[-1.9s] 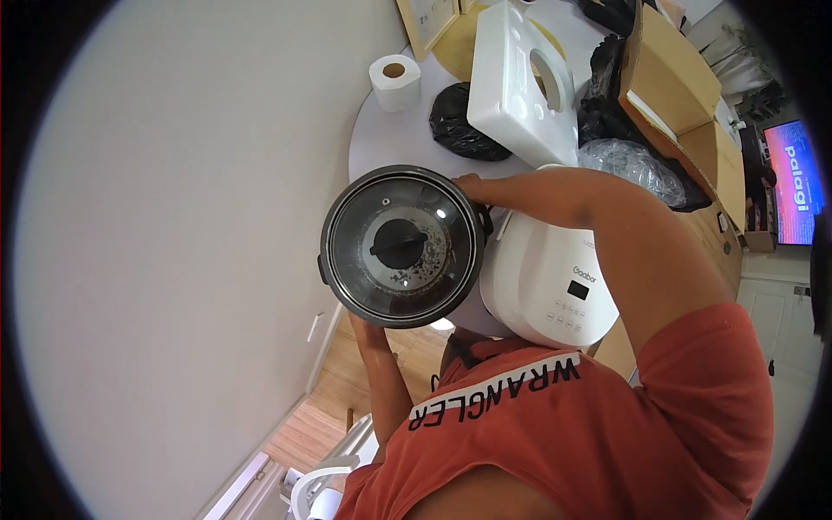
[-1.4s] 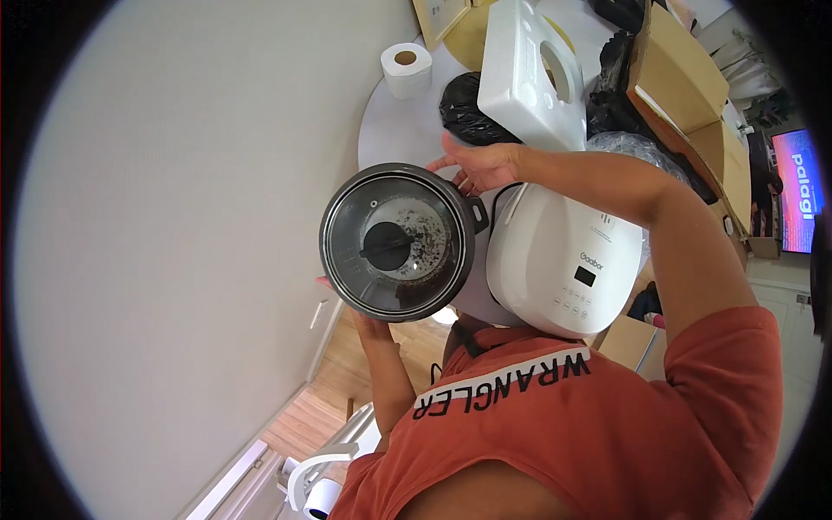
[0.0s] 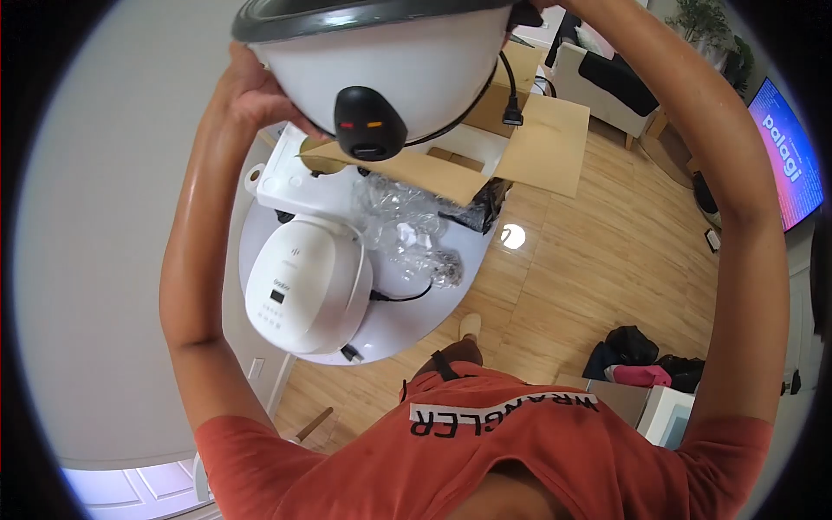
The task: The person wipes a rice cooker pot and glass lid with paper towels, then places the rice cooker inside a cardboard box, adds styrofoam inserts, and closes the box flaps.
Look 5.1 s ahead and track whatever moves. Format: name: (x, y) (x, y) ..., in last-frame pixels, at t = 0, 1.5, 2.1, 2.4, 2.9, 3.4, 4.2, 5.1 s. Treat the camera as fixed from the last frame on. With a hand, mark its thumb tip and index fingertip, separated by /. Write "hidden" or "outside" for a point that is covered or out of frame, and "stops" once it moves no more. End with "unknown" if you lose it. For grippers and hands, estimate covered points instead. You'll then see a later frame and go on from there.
white rice cooker with dark pot: hidden (435, 149) (448, 141) stops
glass lid with black handle: hidden (430, 136) (444, 130) (439, 130) (440, 129) (439, 124) (440, 123) (451, 123)

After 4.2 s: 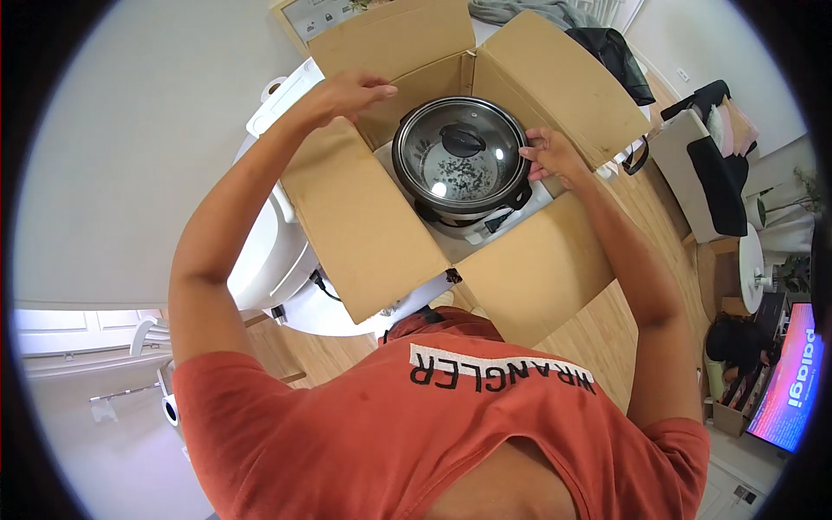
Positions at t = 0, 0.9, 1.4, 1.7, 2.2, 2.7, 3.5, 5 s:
glass lid with black handle: (462, 143) (471, 152) (471, 152) (454, 139) (450, 138) (443, 135) stops
white paper roll: (274, 90) (274, 90) (274, 90) (274, 90) (274, 90) (272, 96) (163, 122) (254, 117)
crumpled white paper towel: hidden hidden hidden hidden hidden hidden (188, 118) (373, 28)
left hand: (393, 92)/(384, 86) (205, 147)/(209, 147) (260, 113)/(260, 108) (245, 125)/(246, 116) (208, 142)/(213, 134) (270, 108)/(272, 94) (151, 141)/(169, 124) (261, 125)/(253, 113)
right hand: (521, 147)/(527, 137) (646, 194)/(644, 189) (482, 151)/(484, 139) (452, 132)/(456, 124) (448, 134)/(454, 117) (333, 61)/(338, 55) (167, 136)/(195, 102) (365, 34)/(394, 19)

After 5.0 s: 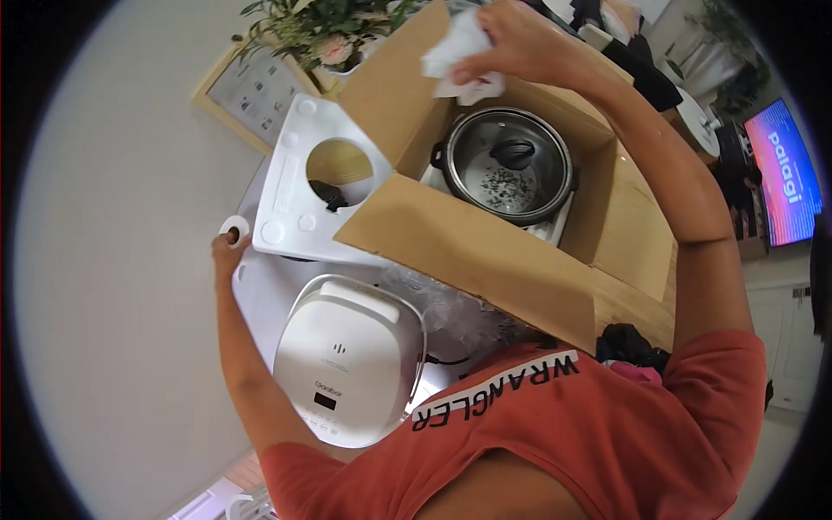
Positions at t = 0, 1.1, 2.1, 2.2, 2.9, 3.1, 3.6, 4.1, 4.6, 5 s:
glass lid with black handle: (511, 156) (520, 157) (537, 165) (538, 163) (566, 89) (559, 103) (567, 117) (601, 114) (489, 85) (464, 115)
crumpled white paper towel: (462, 58) (521, 139) (538, 160) (559, 148) (610, 103) (590, 94) (612, 112) (581, 152) (510, 152) (489, 190)
left hand: (244, 238)/(227, 230) (509, 154)/(496, 129) (533, 168)/(523, 158) (532, 172)/(520, 155) (539, 70)/(532, 87) (539, 86)/(561, 92) (554, 106)/(563, 104) (585, 72)/(580, 82) (480, 82)/(495, 81) (458, 107)/(464, 106)
right hand: (462, 67)/(479, 45) (532, 160)/(525, 146) (556, 172)/(552, 167) (576, 154)/(577, 146) (633, 89)/(621, 76) (612, 80)/(605, 62) (618, 127)/(626, 110) (582, 157)/(575, 148) (525, 152)/(519, 147) (484, 185)/(474, 175)

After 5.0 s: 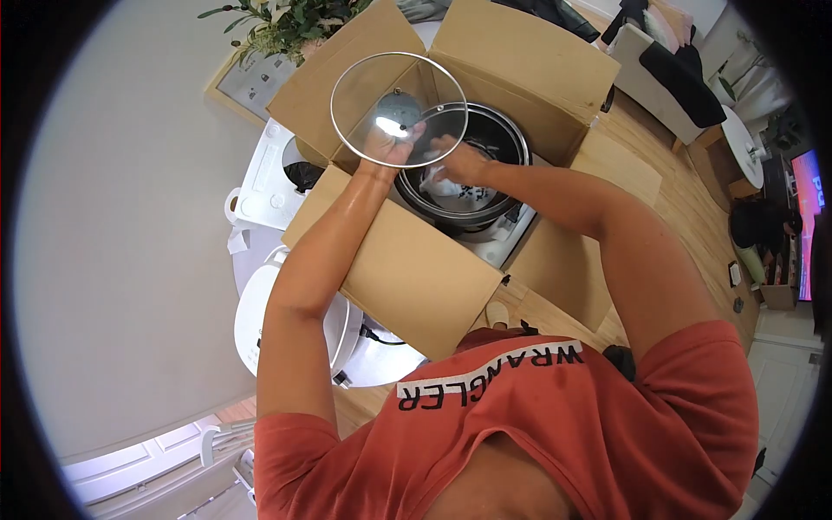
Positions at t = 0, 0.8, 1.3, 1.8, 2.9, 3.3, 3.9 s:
glass lid with black handle: (398, 110) (404, 116) (401, 119) (402, 118) (408, 119) (467, 148) (458, 152)
crumpled white paper towel: (443, 182) (489, 195) (448, 138) (497, 199) (472, 174) (591, 115) (612, 149)
left hand: (392, 103)/(399, 102) (396, 118)/(406, 108) (389, 122)/(398, 110) (394, 122)/(401, 111) (398, 112)/(409, 108) (461, 119)/(456, 120) (459, 137)/(456, 135)
right hand: (439, 177)/(430, 166) (492, 203)/(474, 208) (458, 147)/(460, 146) (500, 192)/(492, 190) (467, 169)/(458, 170) (602, 107)/(588, 99) (627, 148)/(617, 141)

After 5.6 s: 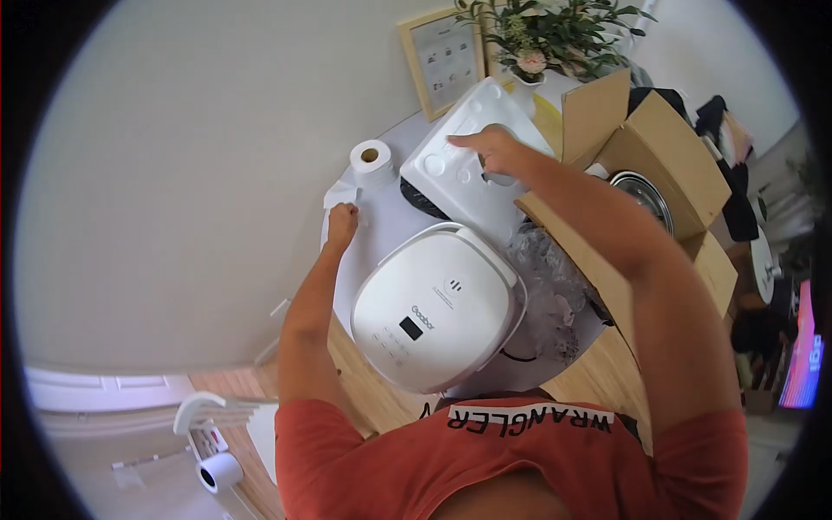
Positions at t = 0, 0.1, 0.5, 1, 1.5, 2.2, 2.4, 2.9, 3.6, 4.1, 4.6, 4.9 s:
crumpled white paper towel: (358, 218) (362, 218) (361, 216) (373, 209) stops
white styrofoam insert with round hole: (476, 162) (477, 159) (457, 98) (682, 126) (645, 185) (634, 187) (646, 183) (696, 189) (659, 210) (642, 208) (648, 219) (648, 220)
left hand: (355, 211)/(354, 211) (358, 215)/(359, 213) (356, 223)/(353, 222) (351, 208)/(339, 190) (620, 297)/(601, 260) (661, 281)/(648, 237) (671, 280)/(638, 230) (675, 143)/(638, 119) (625, 167)/(597, 158) (591, 183)/(571, 165) (613, 231)/(600, 196) (615, 261)/(606, 229)
right hand: (450, 143)/(460, 146) (432, 139)/(459, 146) (391, 81)/(446, 68) (708, 35)/(714, 42) (624, 151)/(638, 148) (681, 173)/(691, 139) (694, 176)/(702, 142) (725, 257)/(729, 225) (702, 208)/(714, 185) (674, 196)/(677, 172) (638, 233)/(637, 197) (706, 186)/(720, 172)

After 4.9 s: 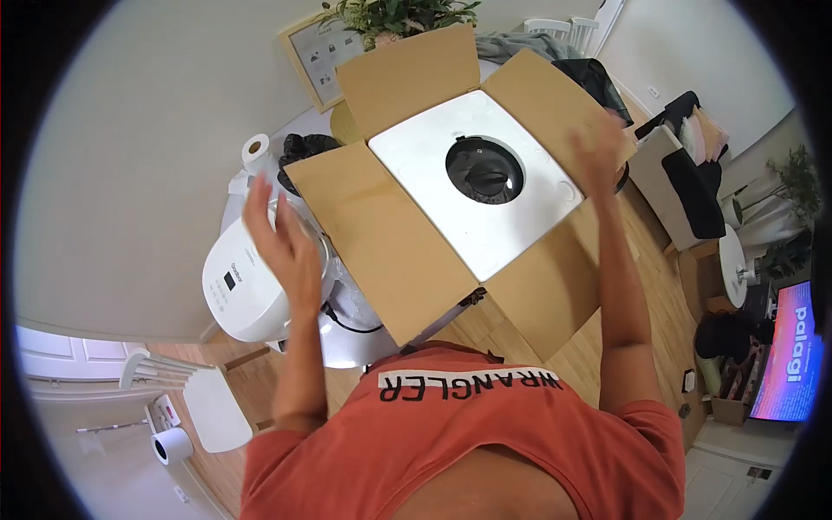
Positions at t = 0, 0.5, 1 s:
left hand: (285, 204)/(263, 177) (495, 220)/(492, 187) (418, 109)/(385, 78)
right hand: (569, 132)/(591, 111) (564, 191)/(555, 160) (519, 246)/(516, 201)

